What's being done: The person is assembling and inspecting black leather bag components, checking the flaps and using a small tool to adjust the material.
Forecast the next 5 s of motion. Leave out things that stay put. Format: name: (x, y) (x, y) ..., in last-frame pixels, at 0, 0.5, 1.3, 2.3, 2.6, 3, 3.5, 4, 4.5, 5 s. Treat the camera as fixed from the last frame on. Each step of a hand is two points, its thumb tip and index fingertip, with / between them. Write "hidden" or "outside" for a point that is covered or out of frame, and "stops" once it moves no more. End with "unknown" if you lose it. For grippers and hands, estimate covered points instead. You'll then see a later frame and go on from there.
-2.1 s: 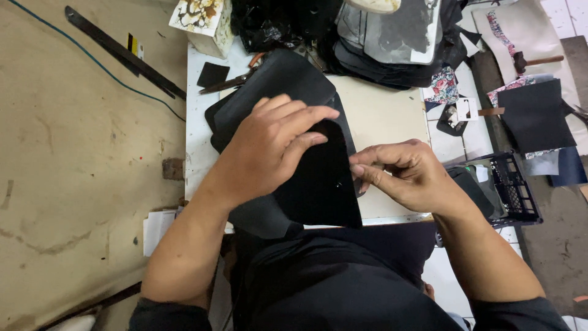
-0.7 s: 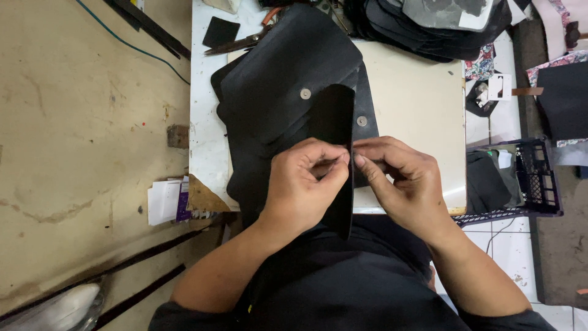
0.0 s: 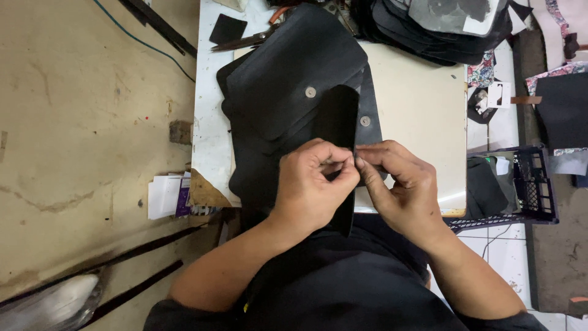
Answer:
black leather bag piece with snap flap: (338, 158) (341, 159) (349, 157) (348, 153) (348, 161) (353, 158) (340, 135) (334, 120) (328, 127) (328, 126)
left hand: (350, 163)/(352, 154) (353, 163)/(357, 155) (357, 163)/(360, 156) (345, 180)/(343, 155) (346, 179)/(342, 152) (342, 179)/(344, 163) (336, 170)/(327, 160) (320, 159)/(319, 163) (325, 160)/(326, 154) (332, 164)/(331, 153)
right hand: (358, 159)/(353, 156) (364, 158)/(359, 156) (362, 160)/(368, 151) (356, 128)/(365, 113) (351, 175)/(351, 161) (348, 185)/(348, 173) (336, 179)/(331, 170) (321, 176)/(327, 155) (330, 168)/(321, 159) (333, 166)/(335, 160)

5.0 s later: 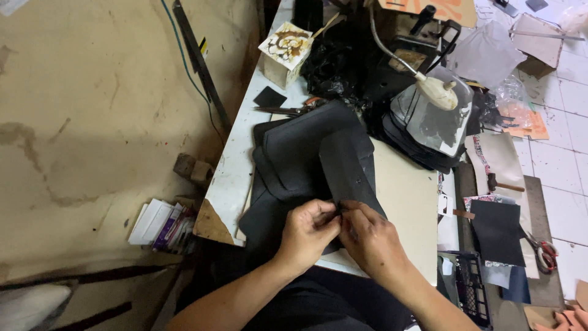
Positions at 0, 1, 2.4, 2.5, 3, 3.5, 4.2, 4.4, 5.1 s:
black leather bag piece with snap flap: (344, 188) (343, 189) (357, 189) (358, 185) (351, 186) (351, 187) (359, 194) (357, 191) (347, 192)
left hand: (341, 221)/(341, 212) (350, 215)/(351, 217) (355, 216)/(361, 221) (357, 212)/(362, 217) (364, 205)/(366, 208) (366, 208)/(367, 210) (364, 225)/(362, 233) (361, 222)/(359, 223) (349, 226)/(349, 234)
right hand: (342, 223)/(344, 218) (355, 215)/(353, 215) (363, 217)/(365, 217) (369, 217)/(365, 209) (377, 214)/(375, 209) (378, 213)/(374, 209) (372, 228)/(368, 226) (367, 221)/(369, 226) (354, 221)/(356, 221)

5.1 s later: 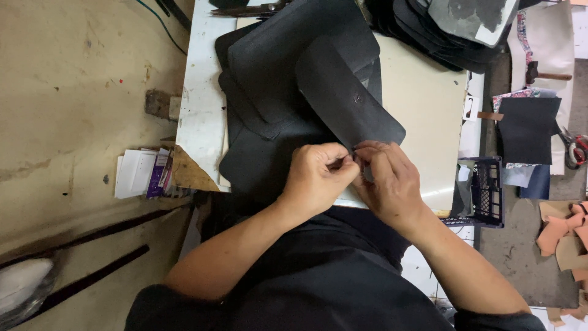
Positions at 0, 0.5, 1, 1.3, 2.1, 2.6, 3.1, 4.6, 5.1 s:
black leather bag piece with snap flap: (344, 120) (350, 123) (349, 131) (359, 128) (353, 120) (349, 120) (344, 122) (354, 122) (350, 123)
left hand: (349, 160)/(350, 169) (360, 147)/(368, 150) (368, 169)/(365, 151) (378, 161)/(383, 148) (375, 152)/(375, 144) (378, 151)/(378, 141) (369, 146)/(371, 139) (398, 145)/(403, 136) (388, 148)/(391, 142)
right hand: (353, 155)/(356, 156) (354, 190)/(349, 173) (396, 152)/(386, 154) (403, 152)/(392, 155) (376, 153)/(385, 138) (373, 152)/(374, 145) (380, 148)/(372, 141) (400, 144)/(398, 141) (401, 147)/(396, 146)

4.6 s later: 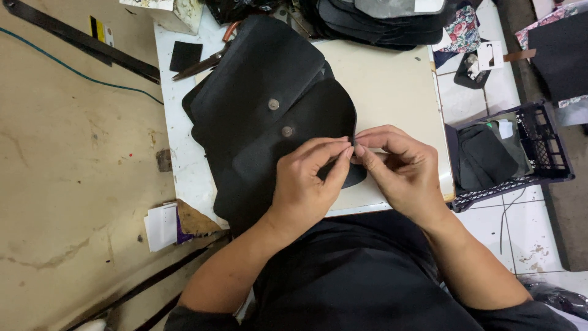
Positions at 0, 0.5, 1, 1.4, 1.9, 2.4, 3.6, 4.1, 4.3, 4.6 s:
left hand: (348, 152)/(351, 142) (346, 156)/(347, 149) (346, 157)/(347, 150) (346, 159)/(349, 155) (347, 160)/(349, 157) (348, 159)/(347, 156) (311, 149)/(312, 152) (310, 170)/(311, 163) (311, 174)/(312, 170) (314, 172)/(312, 173)
right hand: (355, 149)/(353, 146) (356, 152)/(352, 152) (355, 156)/(350, 155) (357, 157)/(354, 157) (359, 155)/(354, 157) (359, 156)/(355, 158) (335, 171)/(335, 174) (323, 174)/(322, 156) (323, 174)/(320, 165) (319, 173)/(317, 176)

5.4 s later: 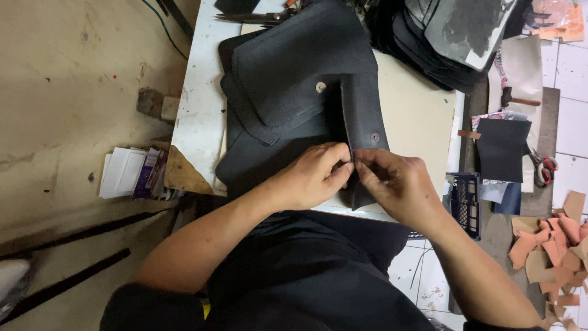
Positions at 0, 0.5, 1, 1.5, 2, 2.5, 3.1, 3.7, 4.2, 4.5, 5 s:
black leather bag piece with snap flap: (356, 143) (353, 144) (354, 145) (359, 143) (365, 143) (367, 141) (368, 141) (369, 140) (353, 122) (343, 124) (345, 120)
left hand: (350, 166)/(345, 169) (355, 167)/(350, 173) (356, 163)/(346, 175) (357, 170)/(348, 180) (357, 169)/(347, 180) (364, 170)/(355, 180) (368, 173)/(356, 179) (371, 163)/(366, 176) (371, 157)/(362, 166) (355, 158)/(350, 166) (358, 151)/(349, 168)
right hand: (361, 169)/(355, 161) (358, 164)/(355, 160) (363, 167)/(355, 164) (368, 171)/(359, 166) (366, 168)/(362, 168) (376, 170)/(368, 168) (377, 169)/(367, 171) (381, 167)/(374, 166) (374, 159)/(368, 149) (359, 156)/(357, 151) (365, 153)/(358, 152)

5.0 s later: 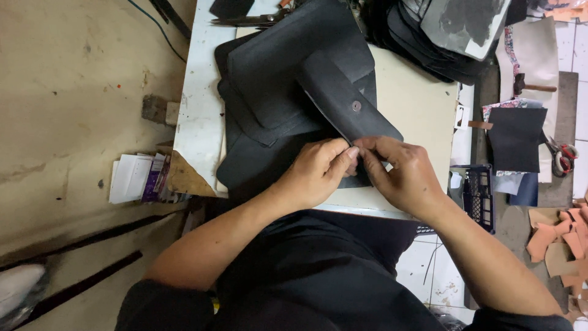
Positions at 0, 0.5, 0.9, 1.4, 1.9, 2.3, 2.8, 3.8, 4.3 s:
black leather bag piece with snap flap: (342, 120) (352, 124) (357, 118) (354, 115) (346, 118) (323, 122) (252, 152) (268, 142) (289, 144)
large scissors with orange-brown handles: (265, 19) (265, 19) (265, 19) (265, 19) (265, 19) (265, 19) (257, 19) (345, 131) (386, 184)
left hand: (356, 150)/(348, 167) (365, 159)/(359, 172) (371, 159)/(362, 173) (370, 153)/(362, 164) (362, 154)/(354, 162) (323, 160)/(322, 171) (247, 181)/(236, 204) (259, 107)/(239, 90) (293, 133)/(294, 106)
right hand: (364, 151)/(357, 150) (381, 165)/(371, 160) (382, 162)/(380, 156) (382, 154)/(374, 151) (367, 156)/(364, 151) (335, 161)/(339, 163) (274, 32)/(271, 16) unknown

